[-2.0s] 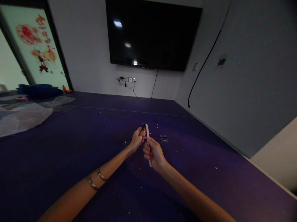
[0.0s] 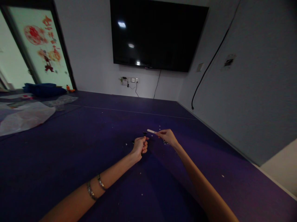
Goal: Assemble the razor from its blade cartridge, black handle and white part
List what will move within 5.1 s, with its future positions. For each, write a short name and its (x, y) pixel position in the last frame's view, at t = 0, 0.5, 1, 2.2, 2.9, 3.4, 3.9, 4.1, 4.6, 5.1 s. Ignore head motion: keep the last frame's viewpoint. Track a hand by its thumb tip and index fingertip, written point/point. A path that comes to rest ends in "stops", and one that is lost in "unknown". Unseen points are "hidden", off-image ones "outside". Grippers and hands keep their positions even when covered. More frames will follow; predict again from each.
black and silver razor handle: (144, 142) (144, 143) (145, 143) (145, 142) (145, 138) stops
long white toothbrush-like part: (158, 134) (157, 135) (157, 133) (159, 133) (164, 130) (165, 142) (158, 151) stops
right hand: (156, 133)/(156, 136) (155, 134)/(155, 136) (155, 133)/(154, 135) (157, 132)/(157, 134) (161, 130)/(161, 130) (162, 135)/(164, 139) (158, 143)/(160, 147) (157, 144)/(159, 148) (168, 137)/(168, 138) (168, 141)/(167, 140)

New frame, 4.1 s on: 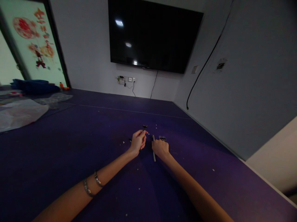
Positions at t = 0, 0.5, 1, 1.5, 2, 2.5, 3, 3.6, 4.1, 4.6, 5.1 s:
black and silver razor handle: (143, 135) (144, 135) (144, 136) (143, 136) (143, 136) (148, 140) (149, 140) (149, 140) (150, 140) (150, 138) (144, 132)
blade cartridge with green strip: hidden hidden hidden (161, 133) (155, 133) (153, 130) (152, 130) (151, 130) (151, 129) (151, 128) (146, 121)
left hand: (147, 131)/(147, 134) (147, 131)/(148, 135) (147, 132)/(148, 135) (147, 132)/(148, 135) (147, 132)/(147, 134) (152, 137)/(151, 137) (154, 139)/(152, 139) (154, 139)/(151, 139) (154, 139)/(151, 138) (154, 137)/(150, 136) (146, 127)/(147, 127)
right hand: (153, 142)/(155, 145) (164, 135)/(163, 136) (164, 139)/(162, 139) (163, 135)/(161, 134) (159, 136)/(154, 133) (157, 131)/(154, 124) (156, 130)/(152, 124) (156, 130)/(152, 124) (157, 131)/(151, 123) (157, 130)/(153, 121) (151, 136)/(147, 134)

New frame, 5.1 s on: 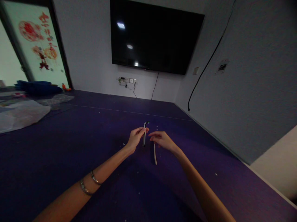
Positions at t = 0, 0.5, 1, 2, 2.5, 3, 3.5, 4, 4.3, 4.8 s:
black and silver razor handle: (145, 134) (148, 136) (150, 144) (149, 149) stops
blade cartridge with green strip: (147, 123) (148, 124) (149, 137) stops
dark blade cartridge: (131, 142) (131, 142) (131, 142) (132, 142) (132, 141) (143, 139) (149, 137) (162, 139) stops
left hand: (146, 129)/(148, 129) (148, 130)/(148, 128) (136, 131)/(138, 129) (129, 141)/(132, 143) (129, 143)/(131, 142) (141, 141)/(143, 140) (147, 143)/(148, 137) (160, 144)/(161, 136) (162, 145)/(163, 137) (162, 145)/(163, 138)
right hand: (152, 138)/(148, 136) (147, 138)/(148, 143) (148, 145)/(152, 148) (156, 139)/(157, 142) (158, 138)/(158, 140) (151, 139)/(149, 139) (157, 138)/(156, 138) (168, 140)/(167, 140) stops

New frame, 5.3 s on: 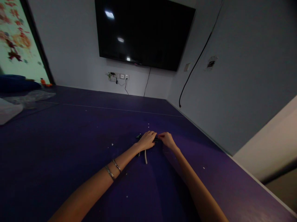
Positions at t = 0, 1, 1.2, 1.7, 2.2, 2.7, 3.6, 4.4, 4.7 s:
black and silver razor handle: (139, 152) (138, 146) (139, 145) (139, 138) (143, 137) (177, 141) (185, 147) stops
long white toothbrush-like part: (145, 152) (145, 152) (145, 152) (145, 152) (145, 152) (145, 152) (145, 148) (152, 146) (165, 143)
blade cartridge with green strip: (139, 136) (139, 136) (139, 136) (140, 129) (142, 126) (172, 131) (180, 138) stops
left hand: (154, 142)/(157, 135) (143, 148)/(138, 148) (142, 148)/(139, 148) (140, 141)/(138, 142) (145, 139)/(141, 139) (149, 146)/(142, 147) (146, 146)/(144, 147) (152, 147)/(149, 146) (157, 142)/(153, 143)
right hand: (159, 137)/(156, 137) (154, 135)/(152, 135) (154, 134)/(152, 135) (144, 135)/(144, 135) (143, 135)/(144, 133) (175, 138)/(174, 139) (185, 145)/(184, 145) (149, 137)/(150, 138) (162, 136)/(162, 137)

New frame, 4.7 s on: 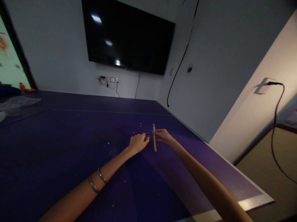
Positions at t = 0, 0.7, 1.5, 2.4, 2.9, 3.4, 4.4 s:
long white toothbrush-like part: (154, 138) (180, 142) stops
clear blade cartridge holder: (147, 136) (147, 136) (147, 136) (172, 135) (182, 139) stops
left hand: (148, 138)/(145, 139) (145, 138)/(144, 131) (145, 137)/(146, 132) (145, 141)/(145, 134) (137, 140)/(138, 135) (126, 139)/(127, 134) (101, 141)/(103, 138)
right hand: (153, 133)/(153, 134) (178, 139)/(179, 140) (171, 134)/(172, 135) (174, 139)/(168, 132) (185, 140)/(179, 135) (176, 136)/(171, 131) (149, 143)/(149, 139)

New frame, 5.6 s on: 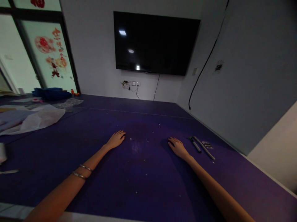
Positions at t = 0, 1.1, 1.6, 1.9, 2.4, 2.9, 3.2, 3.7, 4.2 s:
black and silver razor handle: (196, 145) (195, 144) (188, 138) (174, 134) (160, 136) (148, 137) (144, 138) stops
blade cartridge with green strip: (191, 138) (191, 138) (184, 131) (170, 127) (156, 129) (148, 130) (144, 131) stops
left hand: (124, 137)/(126, 134) (124, 136)/(125, 133) (137, 130)/(139, 128) (159, 134)/(160, 136) (162, 133)/(159, 139) (150, 134)/(147, 138) (145, 136)/(143, 139) (148, 137)/(142, 140) (146, 139)/(143, 141)
right hand: (169, 143)/(168, 139) (199, 148)/(197, 150) (191, 141)/(188, 142) (176, 137)/(174, 137) (162, 140)/(160, 138) (164, 140)/(163, 136) (182, 143)/(181, 141) (203, 148)/(203, 148) (204, 148)/(208, 150)

